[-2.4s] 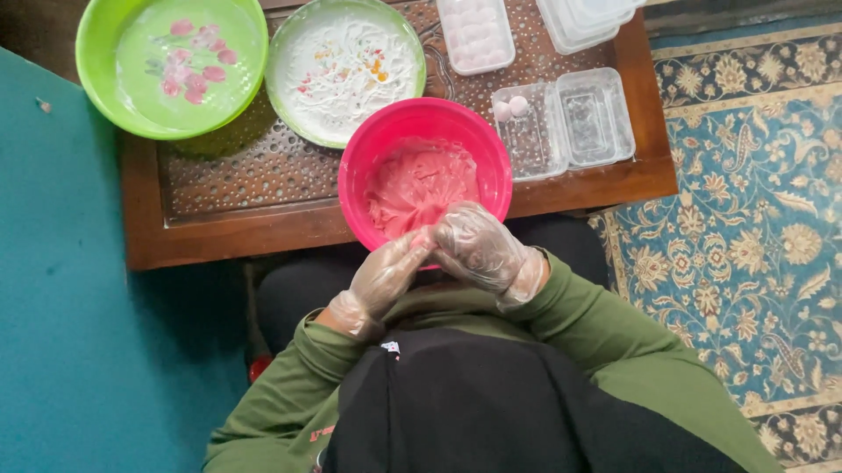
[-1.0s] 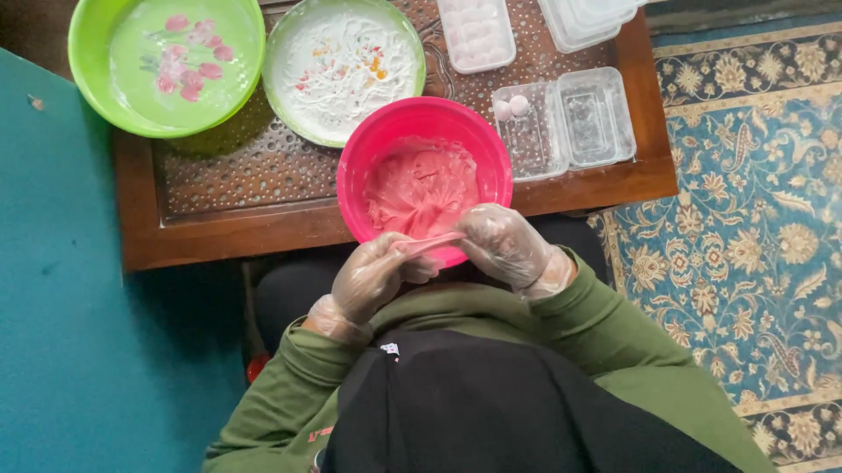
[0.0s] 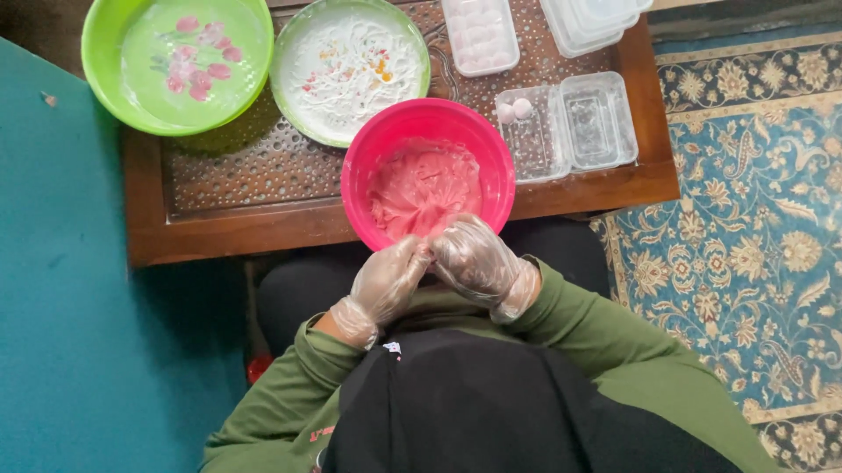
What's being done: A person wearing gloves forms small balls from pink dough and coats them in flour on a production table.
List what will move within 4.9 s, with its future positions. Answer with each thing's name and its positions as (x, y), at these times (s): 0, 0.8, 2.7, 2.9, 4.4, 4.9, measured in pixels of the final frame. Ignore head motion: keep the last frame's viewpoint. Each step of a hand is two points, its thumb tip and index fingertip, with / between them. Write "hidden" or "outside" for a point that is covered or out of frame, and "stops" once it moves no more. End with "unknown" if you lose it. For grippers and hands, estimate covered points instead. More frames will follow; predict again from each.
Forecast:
small pink dough ball: (426, 246) (415, 241) (407, 250) (420, 247) hidden hidden
left hand: (432, 249)/(426, 261) (407, 239)/(421, 240) (391, 224)/(415, 182) (413, 240)/(414, 187) (335, 189)/(371, 121) (377, 209)/(369, 146)
right hand: (415, 263)/(417, 241) (417, 259)/(399, 225) (403, 255)/(401, 228) (407, 256)/(403, 225) (383, 264)/(366, 198) (407, 245)/(372, 186)

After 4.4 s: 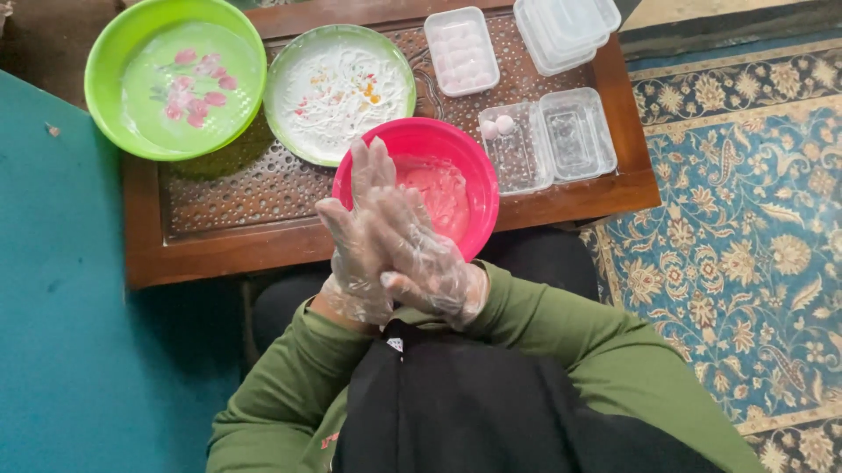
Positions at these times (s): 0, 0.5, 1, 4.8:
left hand: (332, 209)/(366, 147) (372, 228)/(364, 170) (357, 197)/(391, 153) (360, 202)/(393, 156)
right hand: (378, 280)/(361, 217) (399, 260)/(366, 206) (377, 274)/(355, 202) (420, 180)/(404, 139)

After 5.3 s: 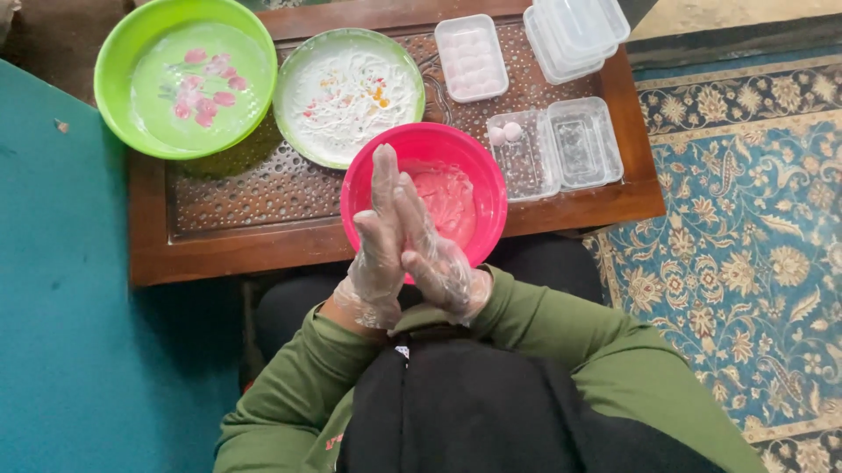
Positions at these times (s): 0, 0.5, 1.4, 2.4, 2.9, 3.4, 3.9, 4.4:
left hand: (392, 214)/(396, 169) (410, 188)/(395, 161) (404, 215)/(420, 166) (403, 213)/(393, 181) (414, 198)/(407, 177) (418, 172)/(418, 146) (420, 206)/(432, 165) (414, 226)/(408, 174)
right hand: (400, 194)/(400, 168) (428, 182)/(413, 137) (428, 188)/(405, 151) (409, 202)/(395, 166) (413, 208)/(404, 173) (433, 174)/(425, 144) (434, 205)/(430, 149) (444, 228)/(418, 213)

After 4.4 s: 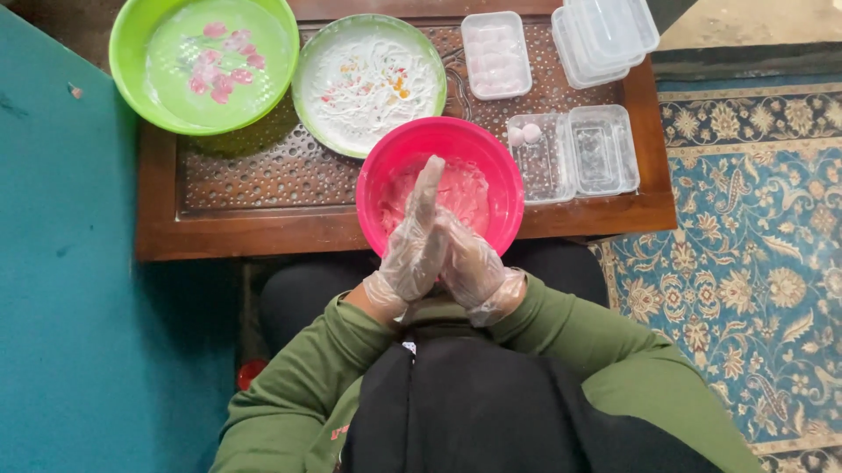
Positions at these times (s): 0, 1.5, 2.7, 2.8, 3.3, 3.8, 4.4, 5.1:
left hand: (432, 219)/(429, 165) (353, 196)/(323, 169) (351, 192)/(323, 167) stops
right hand: (456, 223)/(431, 207) (367, 95)/(345, 75) (360, 125)/(337, 106) (377, 122)/(347, 96) (367, 144)/(339, 116) (355, 144)/(334, 124) (354, 132)/(353, 109) (370, 77)/(368, 60)

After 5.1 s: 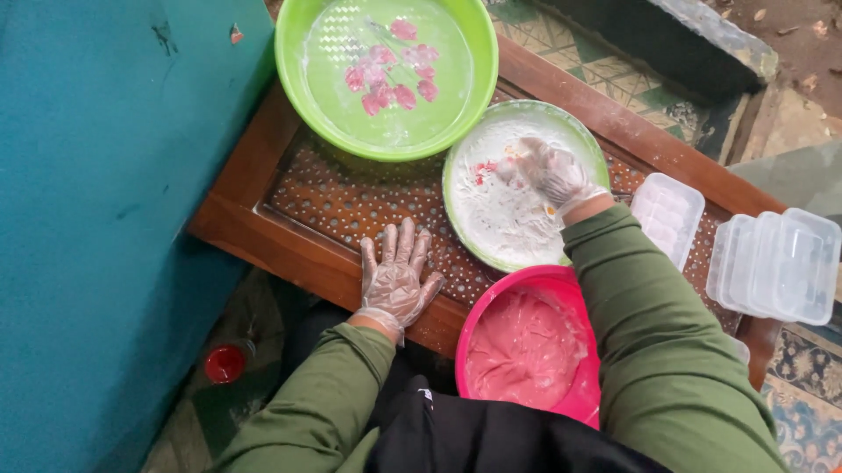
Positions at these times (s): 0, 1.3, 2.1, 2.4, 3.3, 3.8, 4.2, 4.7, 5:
small pink dough ball: hidden hidden hidden hidden hidden (539, 180) (553, 187) (572, 195) (683, 271)
right hand: (516, 166)/(522, 146) (488, 183)/(494, 173) (516, 202)/(507, 162) (487, 202)/(480, 159) (516, 183)/(521, 139) (558, 180)/(564, 173) (533, 184)/(549, 166) (561, 181)/(559, 177) (696, 274)/(693, 264)

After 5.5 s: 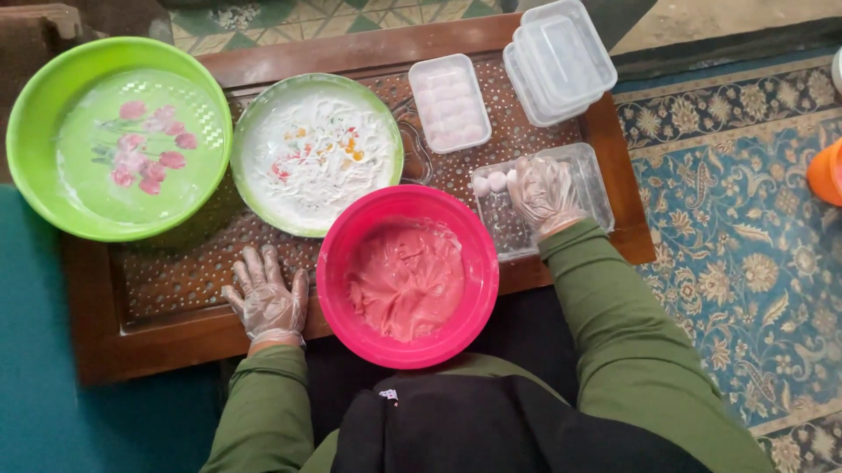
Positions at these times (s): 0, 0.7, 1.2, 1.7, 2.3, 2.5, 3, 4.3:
left hand: (303, 273)/(269, 251) (298, 278)/(263, 253) (299, 276)/(265, 252) (289, 285)/(274, 267) (414, 390)/(406, 352) (409, 380)/(403, 359) (398, 364)/(392, 351) (404, 368)/(392, 356)
right hand: (512, 177)/(523, 175) (502, 198)/(505, 193) (490, 243)/(494, 237) (488, 264)/(495, 265) (501, 263)/(502, 260) (502, 261)/(493, 260) (502, 264)/(495, 256) (423, 303)/(431, 280)

